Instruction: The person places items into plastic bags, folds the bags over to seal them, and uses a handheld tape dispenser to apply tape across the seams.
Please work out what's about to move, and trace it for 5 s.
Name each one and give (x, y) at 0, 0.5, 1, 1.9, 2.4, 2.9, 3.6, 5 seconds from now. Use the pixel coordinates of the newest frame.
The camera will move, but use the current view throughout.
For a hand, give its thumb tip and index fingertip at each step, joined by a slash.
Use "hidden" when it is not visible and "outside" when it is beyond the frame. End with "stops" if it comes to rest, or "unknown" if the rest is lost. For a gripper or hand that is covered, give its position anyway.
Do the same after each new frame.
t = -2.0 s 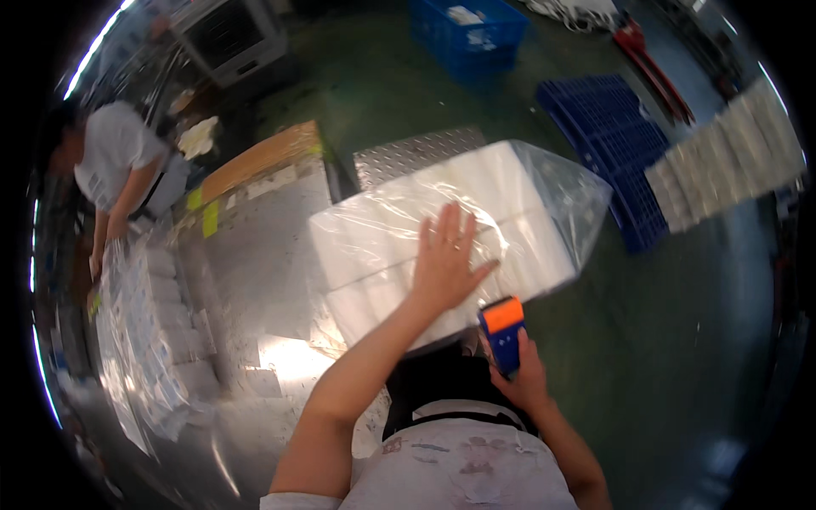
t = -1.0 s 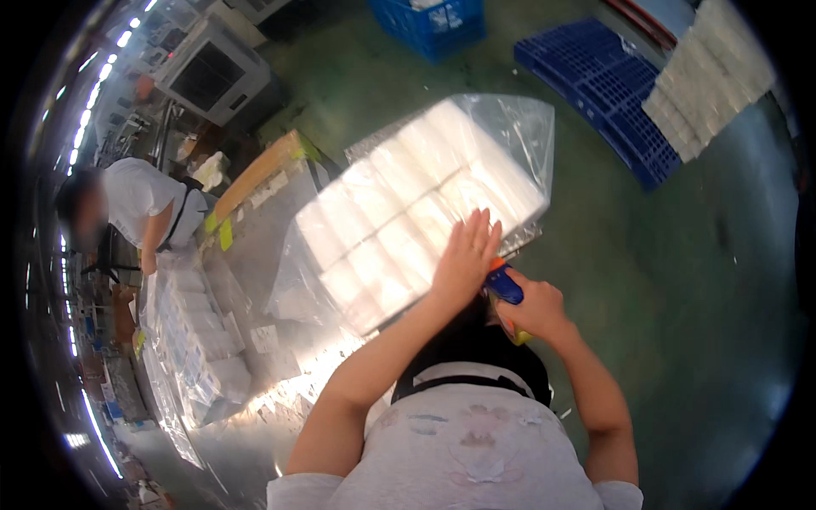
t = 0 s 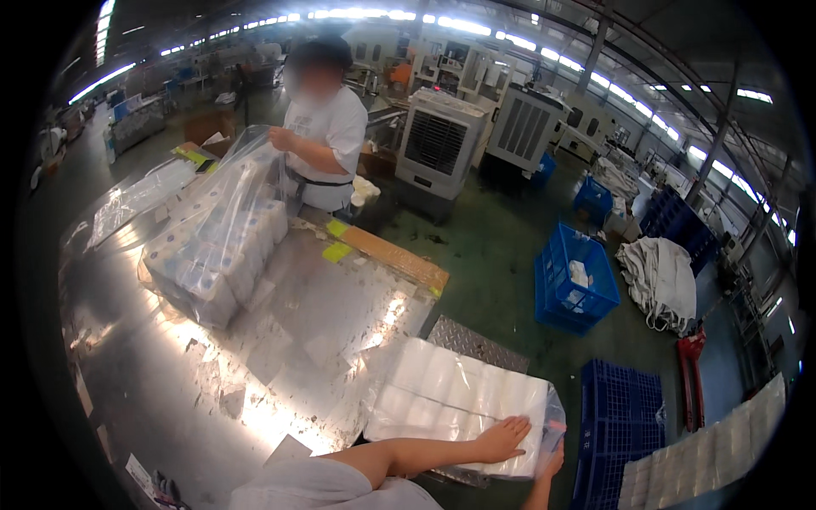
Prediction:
plastic-wrapped pack of white paper rolls: (462, 408) (446, 425) (448, 426) (444, 426) (444, 425) (427, 408) (472, 441) (443, 408)
blue and orange tape dispenser: (555, 436) (520, 480) (558, 462) (528, 443) (534, 443) stops
left hand: (521, 450)/(528, 423) (489, 493)/(507, 467) (498, 503)/(517, 486) (451, 485)/(468, 471) (372, 399)/(376, 379) (332, 345)/(328, 347) (417, 385)/(415, 381) (350, 331)/(349, 323)
right hand: (545, 443)/(562, 436) (510, 490)/(523, 488) (532, 475)/(560, 469) (500, 457)/(517, 441) (510, 457)/(529, 437) stops

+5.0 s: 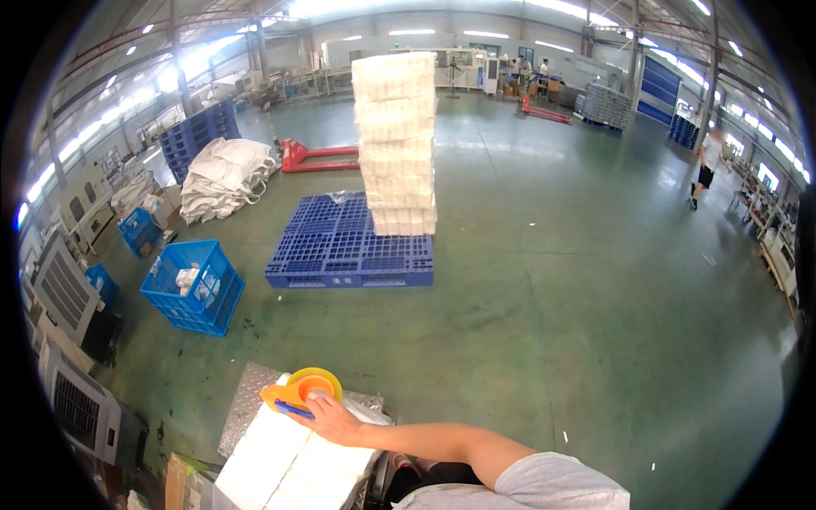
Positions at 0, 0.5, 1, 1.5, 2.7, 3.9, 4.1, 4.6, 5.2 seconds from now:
plastic-wrapped pack of white paper rolls: (300, 456) (300, 455) (298, 458) (297, 459) (292, 475) (301, 450) stops
blue and orange tape dispenser: (300, 395) (300, 395) (300, 395) (299, 395) (239, 504) (252, 502) (253, 502) (236, 465) (265, 454)
left hand: outside (283, 492)/(277, 490) (293, 488)/(281, 486) (291, 489)/(283, 486) (335, 488)/(315, 484) (228, 501)/(237, 495) (230, 500)/(242, 497) (186, 489)/(198, 495) (239, 488)/(245, 494)
right hand: (314, 418)/(288, 406) (314, 418)/(287, 407) (314, 417)/(287, 406) (314, 418)/(287, 407) (264, 500)/(226, 485) (283, 507)/(238, 494) (282, 509)/(239, 495) (267, 473)/(229, 461) (290, 462)/(267, 456)

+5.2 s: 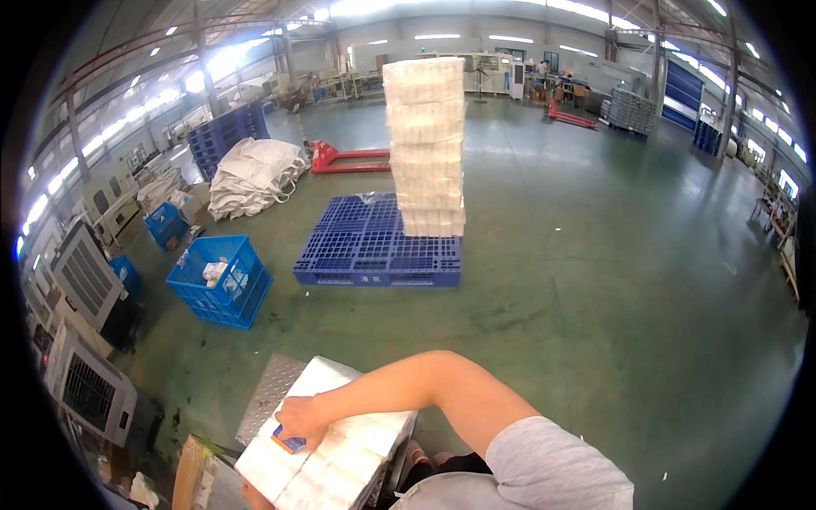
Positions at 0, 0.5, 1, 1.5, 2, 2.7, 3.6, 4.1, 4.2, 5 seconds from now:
blue and orange tape dispenser: (289, 436) (290, 437) (288, 437) (286, 437) (286, 437) (379, 361) (341, 330) (367, 335) (351, 349) (365, 461)
left hand: (256, 472)/(261, 478) (236, 487)/(245, 487) (254, 481)/(253, 491) (400, 450)/(386, 436) (382, 424)/(363, 407) (379, 426)/(350, 412) (379, 426)/(352, 413) (359, 427)/(348, 418) (324, 428)/(333, 420) (333, 460)/(350, 465)
right hand: (314, 445)/(291, 439) (313, 446)/(291, 438) (311, 445)/(291, 437) (305, 446)/(291, 439) (305, 442)/(291, 435) (395, 370)/(374, 357) (347, 348)/(348, 320) (367, 349)/(372, 324) (366, 371)/(360, 342) (401, 467)/(358, 455)

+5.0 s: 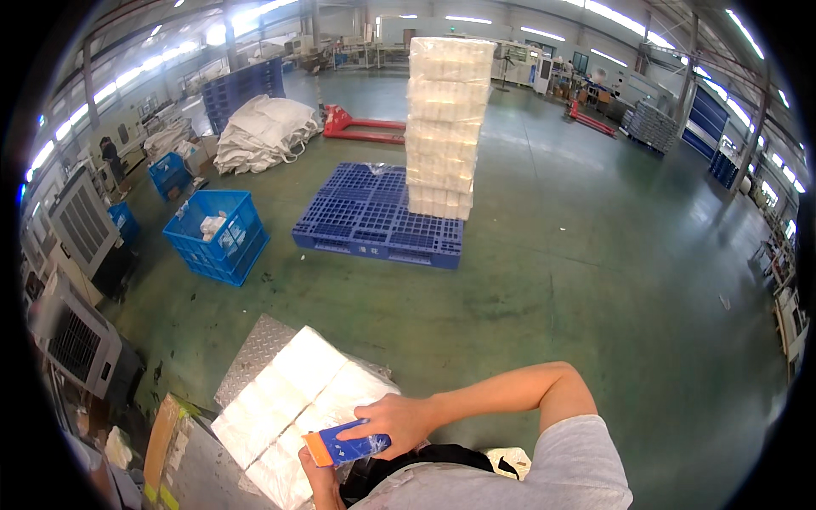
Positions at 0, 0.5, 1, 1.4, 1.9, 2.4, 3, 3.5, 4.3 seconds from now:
plastic-wrapped pack of white paper rolls: (303, 411) (303, 411) (308, 417) (310, 417) (305, 413) (305, 412) (303, 405) (298, 436) (296, 420)
blue and orange tape dispenser: (344, 444) (375, 395) (391, 361) (396, 346) (376, 358) (408, 356) (273, 455) outside outside
left hand: (311, 437)/(327, 443) (221, 484)/(240, 502) (270, 488)/(276, 485) (271, 496)/(269, 490) (240, 452)/(224, 453) (262, 477)/(248, 479) (284, 467)/(285, 457) outside (292, 416)/(258, 419)
right hand: (380, 454)/(338, 438) (431, 399)/(386, 395) (415, 368)/(390, 355) (407, 365)/(398, 344) (376, 375)/(380, 351) (409, 374)/(415, 346) (323, 478)/(285, 450) (349, 393)/(330, 373) (337, 358)/(333, 331)

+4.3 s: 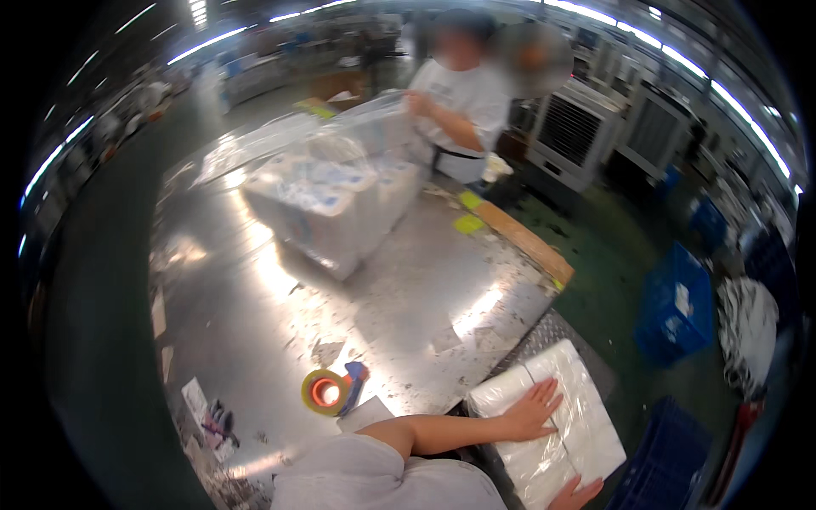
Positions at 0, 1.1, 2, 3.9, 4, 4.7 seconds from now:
plastic-wrapped pack of white paper rolls: (548, 427) (561, 430) (564, 431) (571, 440) stops
left hand: (555, 426)/(561, 390) (548, 416)/(556, 384) (540, 410)/(551, 381) unknown
right hand: (582, 473)/(605, 473) (554, 492)/(574, 494) (552, 491)/(569, 494) (557, 484)/(572, 487) stops

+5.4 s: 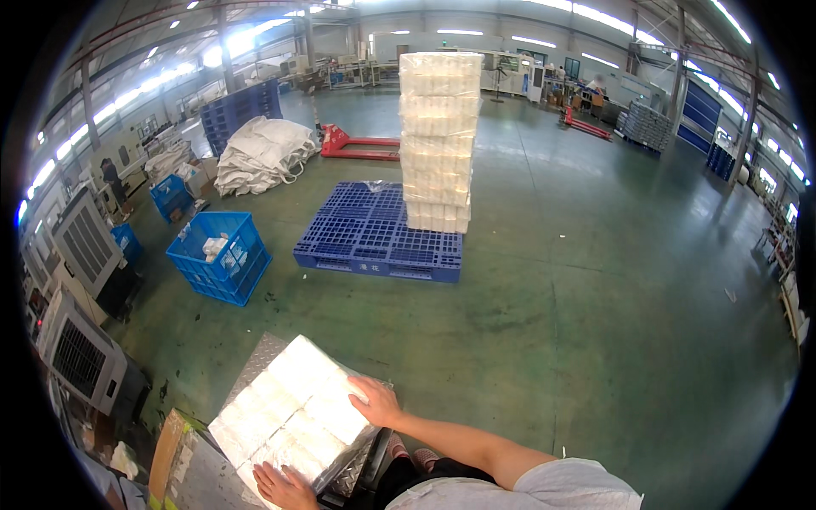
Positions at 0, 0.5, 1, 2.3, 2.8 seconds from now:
plastic-wrapped pack of white paper rolls: (293, 419) (293, 416) (276, 406) (292, 398) (348, 406)
left hand: (285, 468)/(264, 465) (280, 466)/(259, 462) (260, 461)/(239, 452) (258, 453)/(255, 463) (397, 501)/(401, 492)
right hand: (352, 397)/(352, 377) (348, 396)/(349, 375) (297, 374)/(291, 349) (308, 327)/(304, 322) (290, 333)/(292, 334)

